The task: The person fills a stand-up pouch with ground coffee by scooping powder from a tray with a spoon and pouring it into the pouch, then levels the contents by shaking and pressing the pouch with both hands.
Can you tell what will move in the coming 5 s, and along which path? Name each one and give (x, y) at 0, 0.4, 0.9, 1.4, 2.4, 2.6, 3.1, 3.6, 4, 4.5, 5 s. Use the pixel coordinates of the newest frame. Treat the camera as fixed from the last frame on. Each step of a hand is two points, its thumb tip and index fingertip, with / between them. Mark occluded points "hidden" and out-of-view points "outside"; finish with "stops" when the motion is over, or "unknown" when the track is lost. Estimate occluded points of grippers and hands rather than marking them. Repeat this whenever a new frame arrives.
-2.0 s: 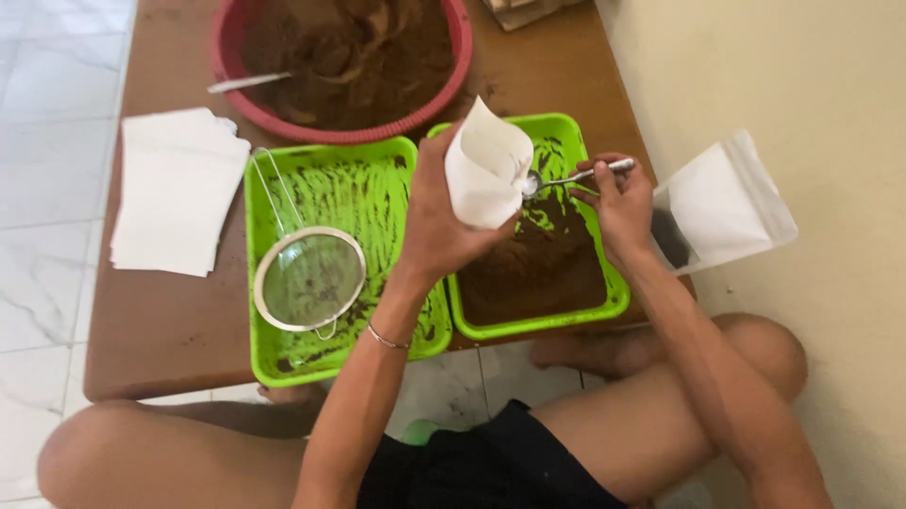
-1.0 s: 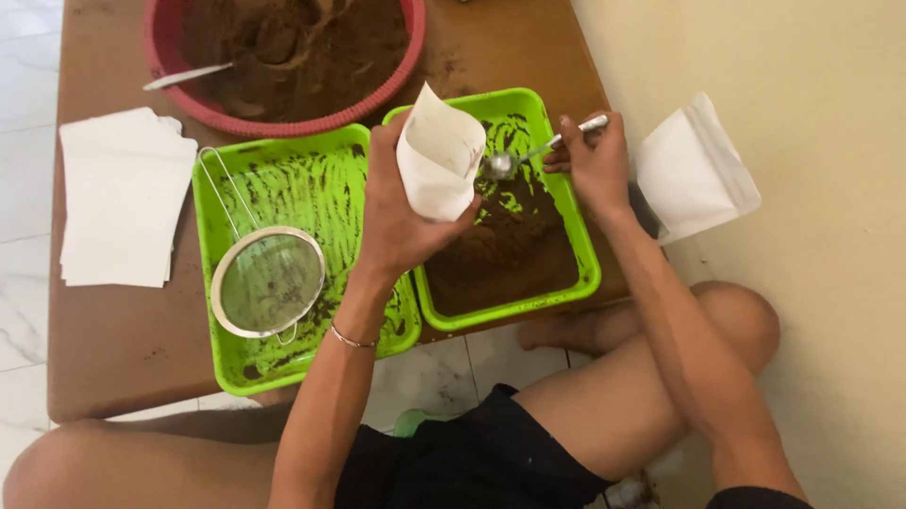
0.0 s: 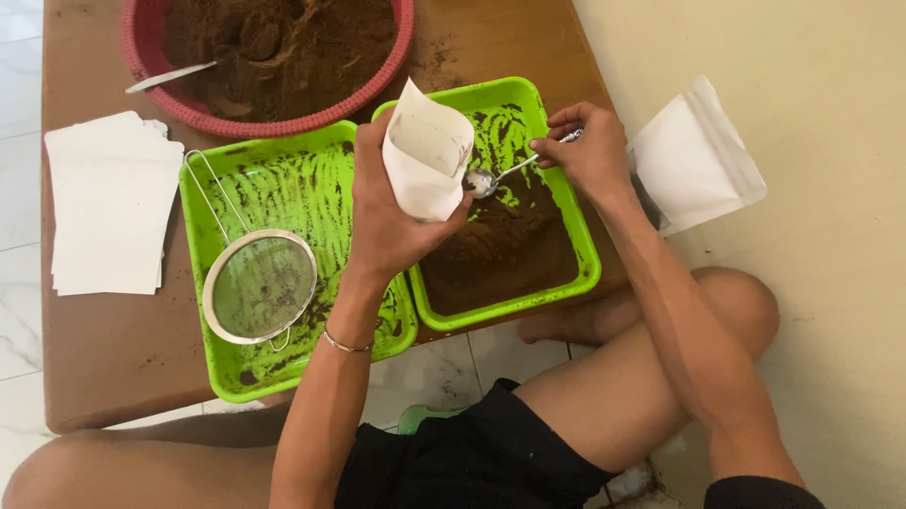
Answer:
white stand-up pouch: (425, 153) (425, 151) (420, 149) (424, 151) (413, 150) (414, 145) (446, 154) (454, 157) (445, 160) stops
long-handled metal spoon: (521, 164) (521, 164) (524, 160) (521, 156) (532, 137) (529, 146) (558, 190) (545, 197) (551, 183) (571, 176) (555, 196)
left hand: (473, 198)/(400, 106) (472, 198)/(399, 107) (461, 194)/(397, 110) (463, 196)/(400, 112) (456, 196)/(391, 112) (456, 189)/(391, 104) (479, 206)/(419, 112) (484, 212)/(430, 117) (479, 208)/(424, 121) stops
right hand: (536, 146)/(555, 127) (536, 145)/(551, 129) (534, 145)/(571, 99) (533, 139)/(547, 133) (555, 113)/(560, 109) (546, 137)/(541, 133) (584, 181)/(570, 181) (563, 187)/(550, 194) (573, 161)/(556, 175) (591, 168)/(574, 169) (573, 175)/(557, 194)

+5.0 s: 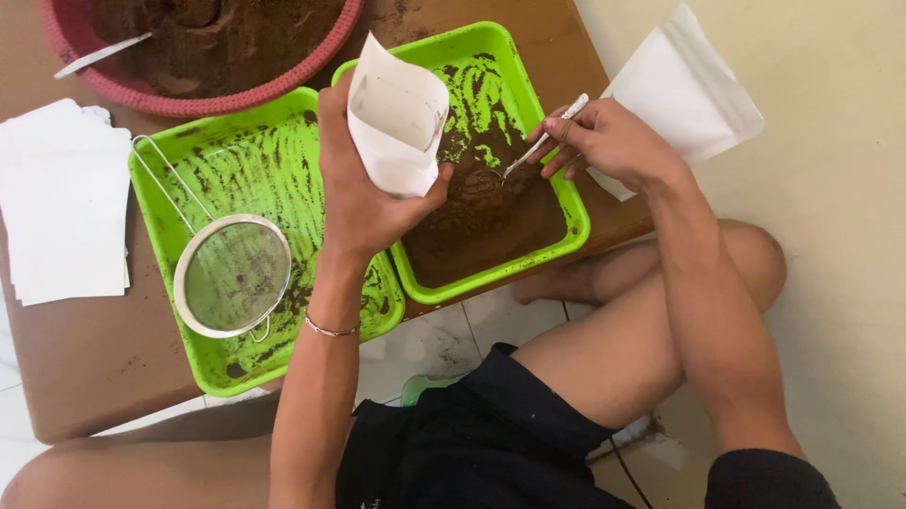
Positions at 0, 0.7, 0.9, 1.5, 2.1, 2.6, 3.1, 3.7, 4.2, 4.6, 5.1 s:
white stand-up pouch: (396, 120) (400, 122) (398, 122) (394, 121) (391, 124) (381, 121) (376, 119) (380, 118) (418, 155) (408, 118) (403, 113)
long-handled metal spoon: (532, 150) (529, 132) (527, 132) (521, 122) (555, 87) (552, 61) (511, 114) (518, 92) (607, 29) (624, 40) (609, 24)
left hand: (444, 170)/(366, 74) (446, 171)/(367, 79) (445, 171)/(365, 80) (443, 169)/(361, 78) (438, 170)/(358, 73) (432, 163)/(347, 76) (427, 163)/(342, 75) (430, 163)/(345, 72) (450, 185)/(388, 95) (460, 171)/(375, 75) (468, 168)/(367, 66)
right hand: (549, 125)/(535, 148) (549, 105)/(535, 124) (547, 104)/(533, 122) (551, 94)/(534, 111) (599, 53)/(575, 69) (593, 34)/(570, 47) (533, 90)/(518, 104) (547, 65)/(531, 79) outside/(638, 10) outside/(654, 19) outside/(636, 6)

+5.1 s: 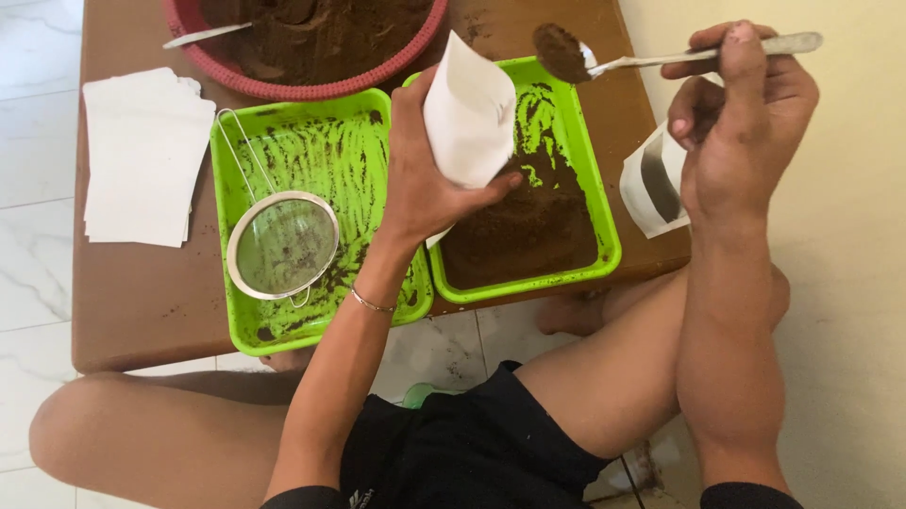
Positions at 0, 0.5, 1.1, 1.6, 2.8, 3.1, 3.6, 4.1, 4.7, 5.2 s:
white stand-up pouch: (469, 116) (479, 132) stops
long-handled metal spoon: (674, 58) (638, 78) (616, 87) (611, 92) (602, 100) stops
left hand: (518, 175)/(445, 69) (512, 175)/(464, 81) stops
right hand: (740, 38)/(702, 46) (697, 53)/(663, 63) (665, 70)/(641, 74) (652, 77)/(627, 80) (640, 89)/(619, 88) (649, 89)/(618, 96) stops

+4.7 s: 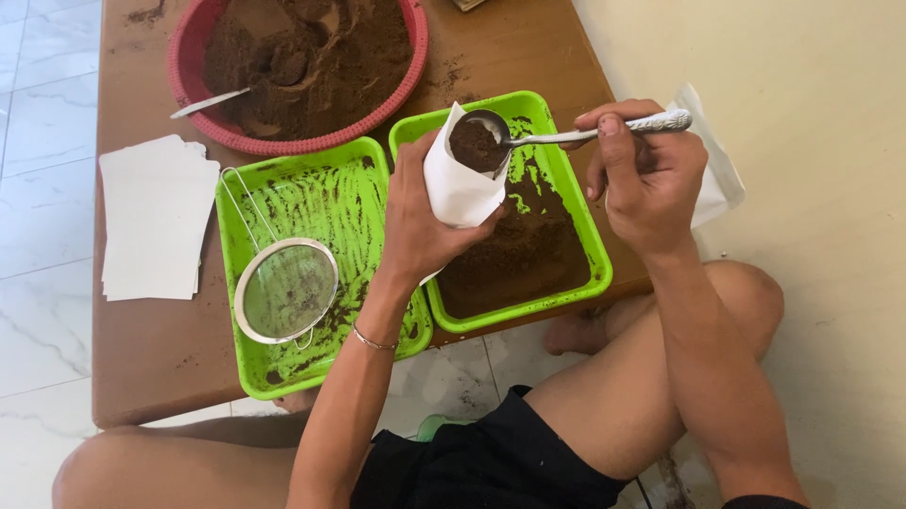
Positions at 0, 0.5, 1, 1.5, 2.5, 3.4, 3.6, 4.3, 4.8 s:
long-handled metal spoon: (571, 136) (569, 140) (570, 139) (573, 141) (569, 144) (571, 155) stops
left hand: (505, 212)/(444, 131) (505, 214)/(444, 131) (505, 217)/(444, 131) (515, 245)/(445, 122) (500, 229)/(452, 138) (486, 231)/(448, 134) stops
right hand: (615, 123)/(589, 133) (611, 126)/(584, 131) (612, 128)/(582, 136) (609, 124)/(580, 132) (591, 135)/(579, 135) (603, 142)/(579, 147) stops

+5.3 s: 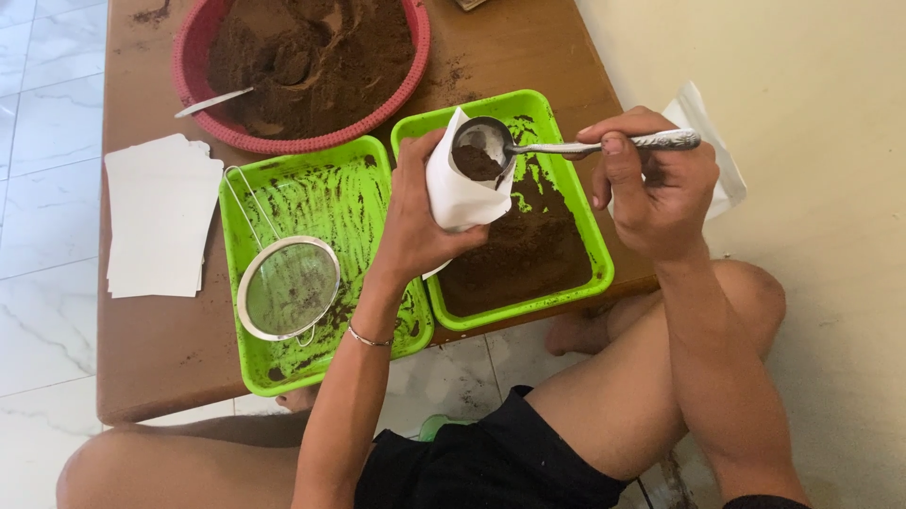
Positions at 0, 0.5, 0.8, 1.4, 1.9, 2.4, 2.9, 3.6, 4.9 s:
right hand: (613, 136)/(591, 140) (621, 134)/(595, 139) (620, 133)/(597, 138) (625, 137)/(597, 137) (624, 137)/(593, 142) (619, 136)/(592, 139) (618, 136)/(592, 139) (620, 137)/(592, 139) (616, 158)/(592, 157)

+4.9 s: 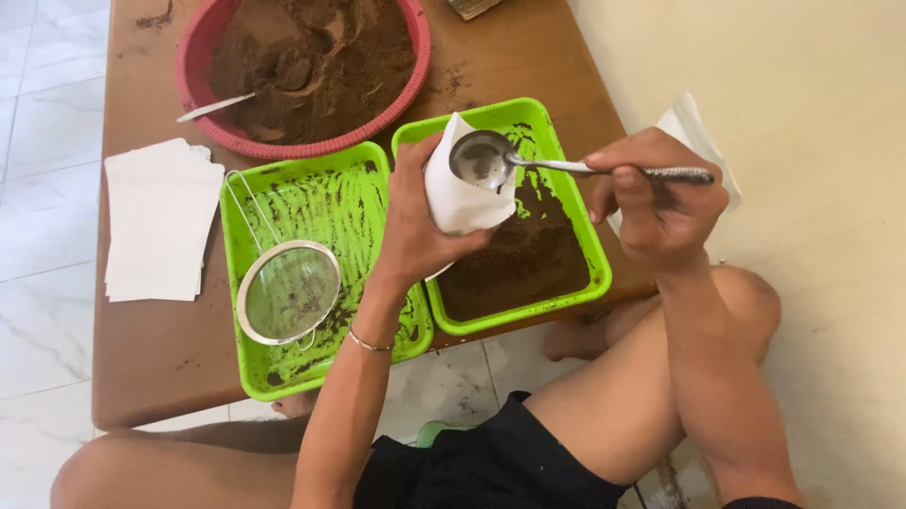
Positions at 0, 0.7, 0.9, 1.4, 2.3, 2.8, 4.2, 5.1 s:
white stand-up pouch: (467, 182) (460, 177) (460, 176) (380, 161) (433, 147) (432, 145) (442, 165) (347, 149)
long-handled metal spoon: (580, 167) (618, 133) (617, 133) (643, 113) (560, 163) (592, 140) (545, 202) (522, 201)
left hand: (497, 227)/(445, 136) (490, 222)/(436, 136) (489, 222)/(437, 134) (435, 193)/(385, 141) (442, 161)/(397, 134) (441, 159)/(384, 134) (432, 162)/(388, 140) (331, 152)/(294, 148)
right hand: (618, 165)/(593, 163) (670, 131)/(645, 127) (678, 128)/(646, 128) (702, 100)/(672, 104) (581, 149)/(568, 156) (622, 127)/(615, 125) (572, 208)/(586, 194) (558, 202)/(541, 200)

